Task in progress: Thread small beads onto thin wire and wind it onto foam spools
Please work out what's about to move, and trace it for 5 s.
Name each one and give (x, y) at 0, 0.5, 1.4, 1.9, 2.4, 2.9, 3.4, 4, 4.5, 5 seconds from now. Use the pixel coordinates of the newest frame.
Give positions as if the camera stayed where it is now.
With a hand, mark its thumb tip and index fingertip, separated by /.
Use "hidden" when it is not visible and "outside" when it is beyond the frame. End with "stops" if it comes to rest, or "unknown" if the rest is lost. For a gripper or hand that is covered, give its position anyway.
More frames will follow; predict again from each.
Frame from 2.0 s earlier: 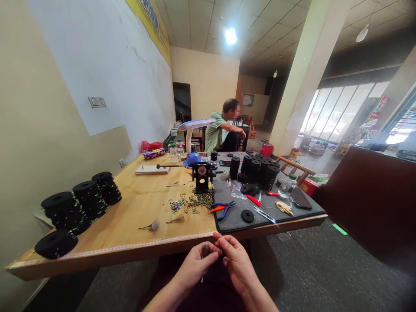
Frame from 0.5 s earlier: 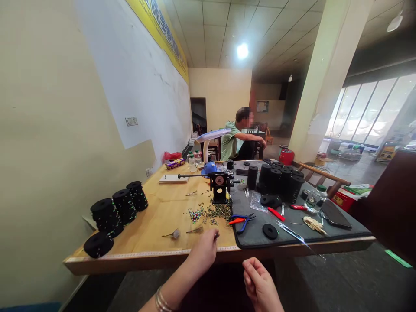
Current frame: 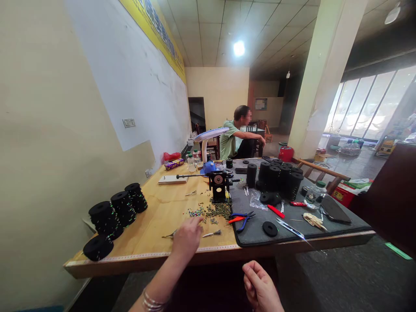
tiny dark metallic bead: hidden hidden hidden hidden hidden (227, 220) (228, 270) (230, 274) stops
left hand: (197, 227)/(203, 220) (163, 237)/(171, 224) (201, 225)/(204, 223) (226, 217)/(226, 218) (230, 217)/(227, 218) (225, 222)/(226, 222) (230, 271)/(230, 271) (231, 272)/(232, 274) (230, 273)/(232, 275) (233, 274)/(235, 280)
right hand: (245, 264)/(246, 272) (240, 263)/(243, 272) (241, 265)/(243, 273) (247, 266)/(246, 275) (246, 267)/(247, 276) (243, 270)/(245, 280) (229, 280)/(231, 291) (230, 281)/(232, 292) (230, 280)/(232, 292) (231, 276)/(232, 288)

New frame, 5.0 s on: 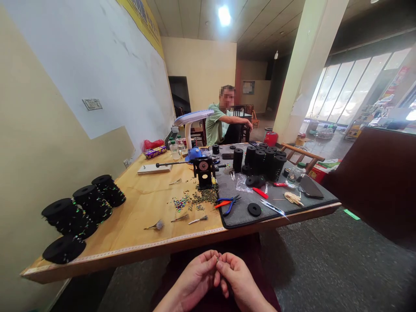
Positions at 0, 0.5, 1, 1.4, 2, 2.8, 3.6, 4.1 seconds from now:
dark bead bundle with white stem: (201, 218) (201, 218) (201, 218) (201, 218) (201, 218) (201, 218) (210, 251) (214, 260)
left hand: (218, 256)/(221, 261) (219, 255)/(217, 259) (211, 244)/(208, 248) (200, 234)/(197, 235) (220, 235)/(218, 241) (185, 232)/(186, 237) (214, 250)/(211, 249) (220, 258)/(215, 264)
right hand: (217, 258)/(218, 267) (217, 257)/(220, 265) (217, 262)/(216, 269) (222, 255)/(221, 262) (224, 250)/(219, 241) (214, 252)/(219, 258) (222, 248)/(223, 255) (216, 251)/(219, 259)

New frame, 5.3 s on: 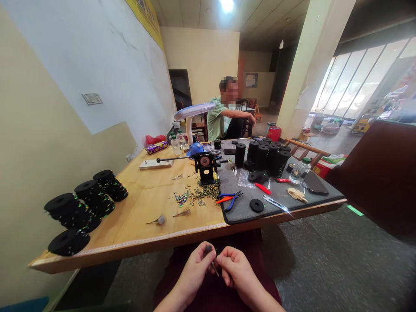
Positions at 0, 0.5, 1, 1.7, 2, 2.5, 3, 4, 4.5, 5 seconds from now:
dark bead bundle with white stem: (209, 254) (208, 254) (212, 255) (212, 258) (211, 260) (208, 256) (195, 249) (205, 253) hidden hidden
left hand: (218, 250)/(214, 254) (217, 250)/(214, 254) (217, 255)/(217, 259) (218, 257)/(216, 258) (217, 261)/(216, 263) (219, 256)/(217, 259) (205, 242)/(205, 243) (218, 249)/(214, 259) unknown
right hand: (216, 254)/(220, 264) (216, 256)/(219, 264) (217, 250)/(220, 256) (222, 246)/(226, 255) (220, 248)/(225, 256) (216, 255)/(221, 260) (225, 260)/(226, 262) (213, 256)/(218, 260) (227, 246)/(230, 249) (227, 247)/(229, 252)

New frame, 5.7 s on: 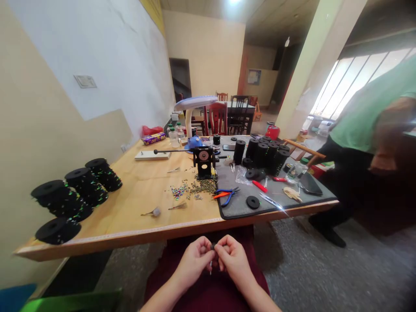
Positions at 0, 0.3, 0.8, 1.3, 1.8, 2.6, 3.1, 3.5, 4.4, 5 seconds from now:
right hand: (215, 243)/(219, 249) (214, 245)/(218, 252) (217, 242)/(219, 249) (215, 247)/(217, 257) (213, 247)/(215, 258) (218, 241)/(219, 248) (221, 239)/(223, 248) (221, 238)/(225, 247) (219, 240)/(223, 249) (217, 242)/(219, 251)

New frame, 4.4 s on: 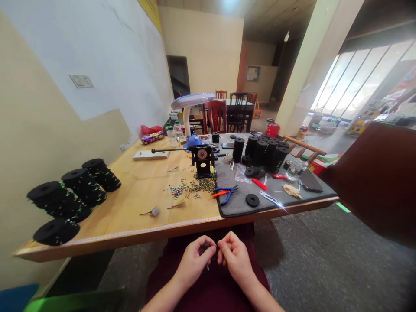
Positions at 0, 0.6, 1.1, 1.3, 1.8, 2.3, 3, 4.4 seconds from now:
dark bead bundle with white stem: (207, 250) (203, 249) (203, 250) (206, 249) (207, 251) (208, 253) (203, 253) (199, 244)
left hand: (217, 246)/(215, 250) (216, 243)/(212, 251) (216, 244)/(213, 251) (215, 241)/(213, 246) (218, 249)/(215, 253) (219, 255)/(214, 259) (213, 251)/(213, 260) (217, 238)/(213, 245)

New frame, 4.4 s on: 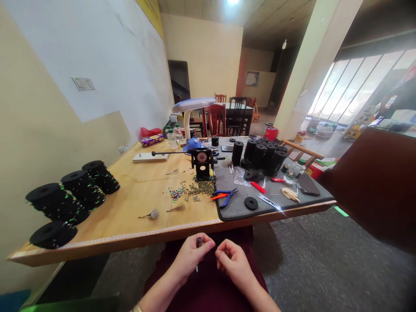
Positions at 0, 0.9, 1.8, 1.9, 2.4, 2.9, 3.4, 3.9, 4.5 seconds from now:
dark bead bundle with white stem: (198, 247) hidden (197, 209) stops
pale gray bead bundle on wire stem: (153, 214) (153, 214) (156, 214) (162, 217) (205, 248) (207, 249) (199, 246) stops
left hand: (216, 241)/(212, 249) (198, 219)/(198, 220) (156, 217)/(159, 212) (166, 223)/(166, 220) (211, 256)/(211, 254) (214, 258)/(214, 254) (210, 248)/(206, 253) stops
right hand: (215, 249)/(219, 257) (219, 241)/(222, 247) (218, 241)/(220, 245) (218, 240)/(219, 246) (214, 244)/(216, 251) (214, 244)/(215, 251) (213, 247)/(215, 255) (209, 252)/(211, 260) (209, 249)/(212, 258)

